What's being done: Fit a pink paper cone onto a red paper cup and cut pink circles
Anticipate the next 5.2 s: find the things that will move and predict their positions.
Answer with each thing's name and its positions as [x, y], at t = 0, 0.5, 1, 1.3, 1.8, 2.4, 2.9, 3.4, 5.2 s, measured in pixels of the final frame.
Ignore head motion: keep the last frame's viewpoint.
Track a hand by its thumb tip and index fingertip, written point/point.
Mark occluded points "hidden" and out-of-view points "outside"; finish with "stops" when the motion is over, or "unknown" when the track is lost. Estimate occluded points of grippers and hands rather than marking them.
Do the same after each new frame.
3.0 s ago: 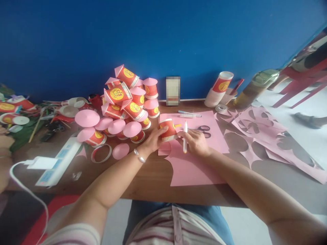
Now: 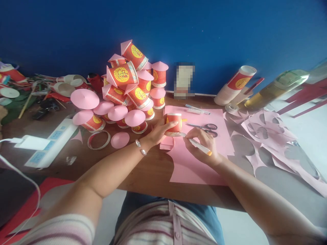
left hand: [178, 121]/[179, 118] [178, 120]/[179, 117] [173, 118]/[179, 115] [172, 117]/[181, 115] [174, 118]/[180, 118] [173, 118]/[179, 118] [174, 118]/[181, 117] [172, 116]/[178, 114] [173, 118]/[182, 119]
right hand: [187, 137]/[188, 141] [188, 138]/[189, 143] [187, 137]/[187, 141] [186, 139]/[185, 143] [183, 139]/[182, 143] [186, 137]/[186, 143] [185, 139]/[185, 144] [187, 135]/[186, 133] [184, 140]/[183, 142]

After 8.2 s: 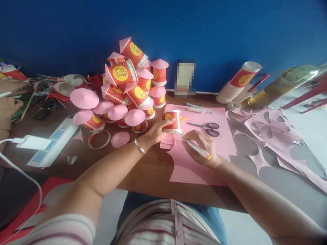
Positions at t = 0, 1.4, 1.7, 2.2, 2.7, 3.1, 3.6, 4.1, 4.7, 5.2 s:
white marker with orange end: [198, 149] [198, 147] [198, 147] [198, 149] [198, 150] [197, 148] [198, 150] [191, 150] [194, 152] [195, 151]

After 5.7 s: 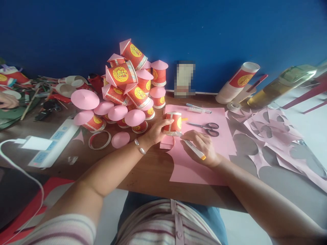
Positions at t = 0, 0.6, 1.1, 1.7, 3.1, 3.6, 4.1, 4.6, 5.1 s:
red paper cup: [173, 124] [172, 123] [172, 124] [173, 124] [173, 122] [174, 122] [174, 119] stops
white marker with orange end: [194, 148] [194, 150] [194, 153] [193, 150] [197, 147] [194, 134] [191, 138] [195, 134] [208, 128]
left hand: [174, 126]/[173, 122] [173, 118]/[181, 118] [173, 118]/[181, 116] [173, 118]/[181, 117] [173, 117]/[179, 116] [170, 117]/[174, 116] unknown
right hand: [184, 141]/[181, 141] [183, 141]/[181, 142] [182, 143]/[180, 144] [182, 142]/[181, 144] [187, 137]/[182, 135] [183, 134]/[183, 131] [184, 133]/[183, 134] [187, 130]/[185, 130] [197, 120]/[196, 120]

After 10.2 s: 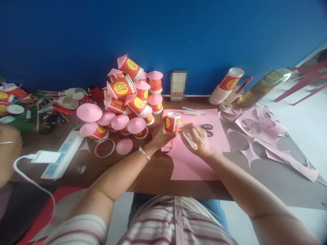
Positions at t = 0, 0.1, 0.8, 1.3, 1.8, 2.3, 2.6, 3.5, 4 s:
white marker with orange end: [189, 140] [188, 139] [187, 142] [187, 141] [189, 139] [193, 137] [190, 127] [185, 132] [180, 136]
left hand: [179, 131]/[174, 125] [178, 131]/[174, 124] [181, 132]/[174, 122] [179, 131]/[174, 122] [179, 130]/[174, 122] [179, 128]/[174, 121] [176, 127]/[175, 122] [174, 123]/[174, 116] [177, 127]/[175, 123]
right hand: [182, 132]/[179, 131] [182, 132]/[179, 131] [179, 135]/[176, 135] [180, 134]/[177, 134] [182, 132]/[180, 132] [185, 129]/[180, 127] [187, 125]/[182, 120] [182, 130]/[176, 127] [181, 134]/[171, 131]

